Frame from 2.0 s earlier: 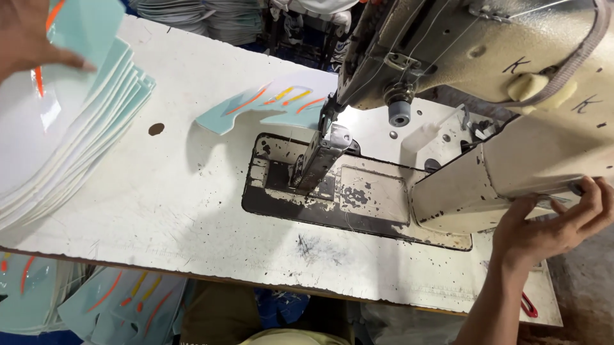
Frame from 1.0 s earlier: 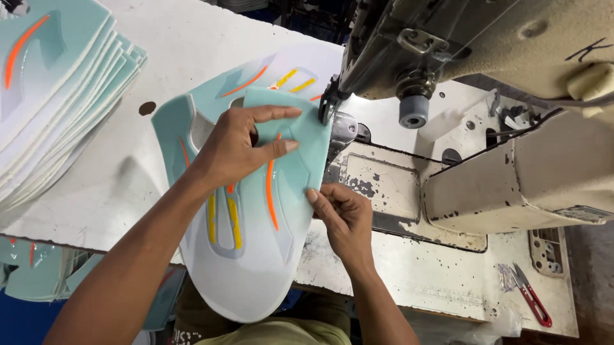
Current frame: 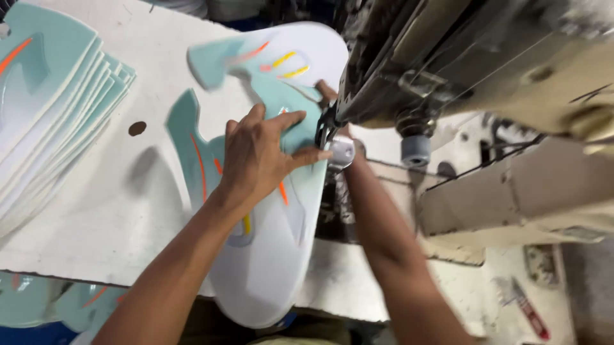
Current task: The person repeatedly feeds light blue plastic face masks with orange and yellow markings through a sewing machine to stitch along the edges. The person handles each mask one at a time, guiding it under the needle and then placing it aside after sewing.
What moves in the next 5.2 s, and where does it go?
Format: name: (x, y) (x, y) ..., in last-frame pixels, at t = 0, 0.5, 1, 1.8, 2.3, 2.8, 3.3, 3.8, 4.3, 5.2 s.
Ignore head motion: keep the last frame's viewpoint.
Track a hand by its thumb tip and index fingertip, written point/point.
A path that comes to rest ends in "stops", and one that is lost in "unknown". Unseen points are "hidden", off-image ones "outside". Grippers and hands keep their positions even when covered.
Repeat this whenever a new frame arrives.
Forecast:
light blue and white piece with orange and yellow marks: (283, 64) (300, 59) (283, 21) hidden hidden hidden hidden hidden hidden hidden
light blue and white piece with orange and yellow marks: (251, 206) (258, 175) (260, 183) (268, 179) (238, 169) (242, 119) (234, 79) (193, 128) (233, 146) (271, 112)
left hand: (328, 162)/(297, 116) (324, 124)/(294, 89) (331, 128)/(290, 88) (313, 136)/(265, 72) (260, 132)/(261, 91) (268, 81)/(263, 48) (238, 38)/(220, 6) (175, 155)/(165, 109) (241, 188)/(225, 164) (290, 174)/(286, 154)
right hand: (325, 94)/(316, 91) (320, 88)/(323, 81) (317, 71)/(311, 79) (361, 85)/(360, 90) (308, 205)/(302, 212) (315, 160)/(304, 161) (317, 150)/(304, 159) (315, 152)/(303, 162) (303, 199)/(300, 206) (330, 157)/(323, 155)

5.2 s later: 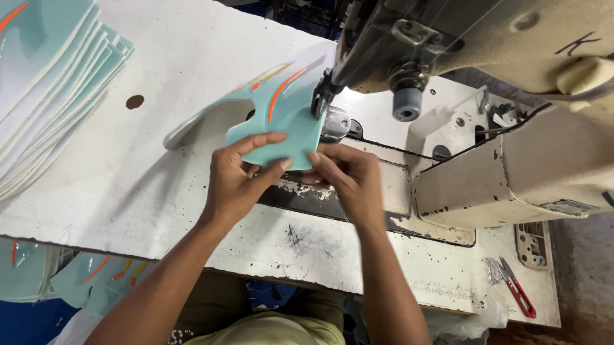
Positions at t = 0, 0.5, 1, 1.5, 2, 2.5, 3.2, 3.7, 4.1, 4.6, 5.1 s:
light blue and white piece with orange and yellow marks: (269, 96) (279, 72) (284, 66) (284, 66) (284, 66) (284, 66) (284, 66) hidden hidden hidden hidden
light blue and white piece with orange and yellow marks: (21, 53) (21, 53) (40, 20) outside (216, 239) (234, 197) (257, 158) (252, 151) (247, 148) (239, 103) (243, 44)
left hand: (287, 163)/(283, 142) (307, 126)/(302, 101) (115, 71)/(68, 19) (63, 42)/outside (279, 176)/(282, 132) (277, 140)/(274, 99) (324, 131)/(305, 86) (322, 136)/(295, 87) (261, 121)/(247, 65) (263, 68)/(251, 18) (250, 16)/outside
right hand: (330, 148)/(323, 145) (567, 217)/(590, 210) (584, 205)/outside (573, 211)/outside (309, 196)/(299, 197) (307, 180)/(301, 182) (346, 112)/(351, 104) (342, 77)/(336, 70) (311, 210)/(307, 211) (308, 158)/(298, 167) (320, 137)/(303, 152)

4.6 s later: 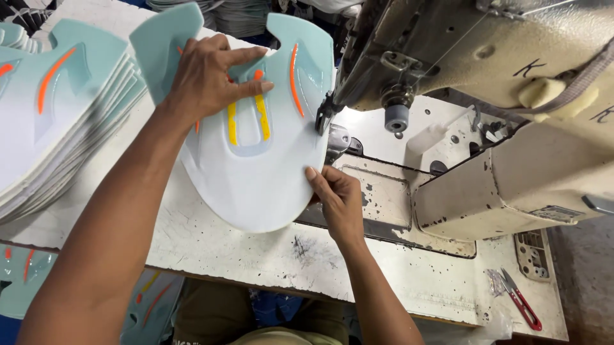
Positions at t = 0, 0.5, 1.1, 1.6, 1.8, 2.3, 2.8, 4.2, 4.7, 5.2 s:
light blue and white piece with orange and yellow marks: (249, 123) (254, 75) (205, 128) (239, 141) (251, 118) (275, 113) (283, 82) (286, 93) stops
light blue and white piece with orange and yellow marks: (34, 105) (34, 105) (34, 105) (34, 105) (34, 105) (34, 105) (34, 105) (215, 246) (228, 225) (247, 204)
left hand: (270, 94)/(260, 54) (259, 52)/(248, 15) (183, 175)/(175, 131) (253, 201)/(241, 170) (261, 168)/(245, 132) (295, 180)/(288, 154) (307, 138)/(303, 113) (271, 203)/(278, 165) (278, 176)/(274, 134) (316, 161)/(300, 123)
right hand: (309, 172)/(300, 181) (319, 153)/(304, 166) (315, 156)/(303, 168) (302, 200)/(297, 210) (295, 214)/(290, 224) (316, 162)/(308, 167) (568, 218)/(602, 211) (298, 236)/(291, 216) (306, 199)/(299, 198) (315, 163)/(310, 163)

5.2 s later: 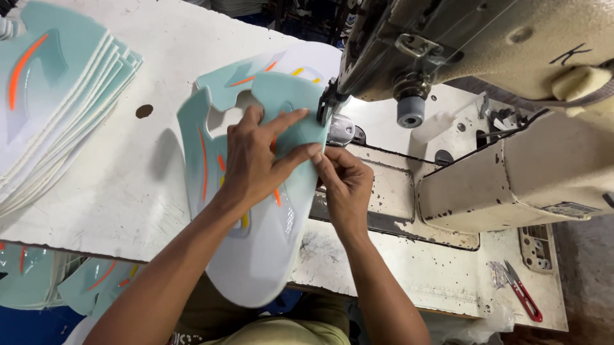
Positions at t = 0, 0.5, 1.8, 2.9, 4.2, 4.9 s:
light blue and white piece with orange and yellow marks: (286, 67) (297, 46) hidden hidden hidden hidden
light blue and white piece with orange and yellow marks: (245, 206) (259, 170) (243, 101) (210, 155) (269, 91) (280, 76)
left hand: (318, 153)/(301, 111) (336, 137)/(311, 91) (261, 65)/(246, 19) (210, 219)/(198, 175) (295, 157)/(289, 133) (305, 135)/(286, 96)
right hand: (317, 155)/(311, 155) (332, 86)/(338, 65) (320, 157)/(309, 155) (318, 147)/(309, 153) (471, 180)/(476, 174) (570, 215)/(592, 215)

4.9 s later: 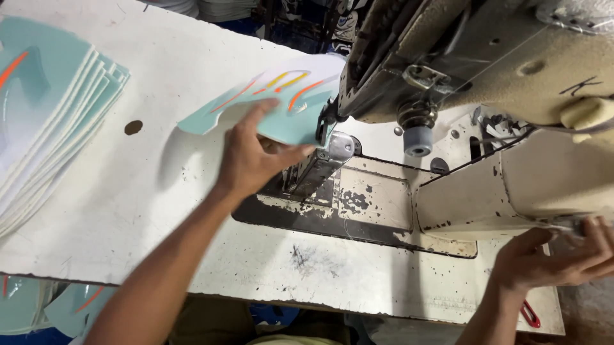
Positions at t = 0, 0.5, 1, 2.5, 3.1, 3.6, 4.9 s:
light blue and white piece with orange and yellow marks: (278, 91) (281, 95) (281, 95) (284, 49) hidden hidden hidden
light blue and white piece with orange and yellow marks: (19, 101) outside outside (257, 171) (248, 204) (232, 162) (207, 198)
left hand: (303, 147)/(284, 108) (71, 100)/(1, 52) (262, 220)/(270, 166) (335, 143)/(308, 89) (259, 164)/(229, 101) (267, 103)/(251, 51) (215, 231)/(199, 186)
right hand: (564, 223)/(585, 223) (564, 226)/(606, 209) (292, 252)/(290, 211) (325, 91)/(323, 77) (343, 234)/(322, 228) (302, 201)/(296, 209) (313, 171)/(308, 172)

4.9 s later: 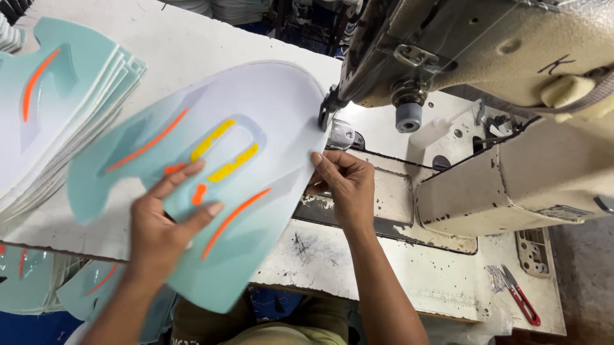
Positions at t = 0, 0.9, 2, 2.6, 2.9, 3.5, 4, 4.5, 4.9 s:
light blue and white piece with orange and yellow marks: (221, 158) (271, 126) (287, 83) (290, 93) (290, 93) (290, 93) (290, 93) (295, 45) hidden
light blue and white piece with orange and yellow marks: (27, 110) (27, 110) (27, 110) (9, 93) (187, 276) (231, 227) (242, 204) (254, 164) (257, 168)
left hand: (223, 210)/(209, 167) (289, 208)/(282, 171) (292, 137)/(272, 113) (80, 93)/(18, 22) (262, 206)/(266, 152) (283, 164)/(283, 125) (322, 156)/(304, 112) (330, 135)/(305, 91) (287, 153)/(240, 90)
right hand: (316, 157)/(311, 159) (317, 167)/(311, 166) (537, 232)/(550, 215) (560, 211)/(608, 206) (291, 245)/(295, 203) (307, 193)/(302, 201) (316, 162)/(307, 168) (330, 105)/(330, 99) (347, 123)/(343, 125)

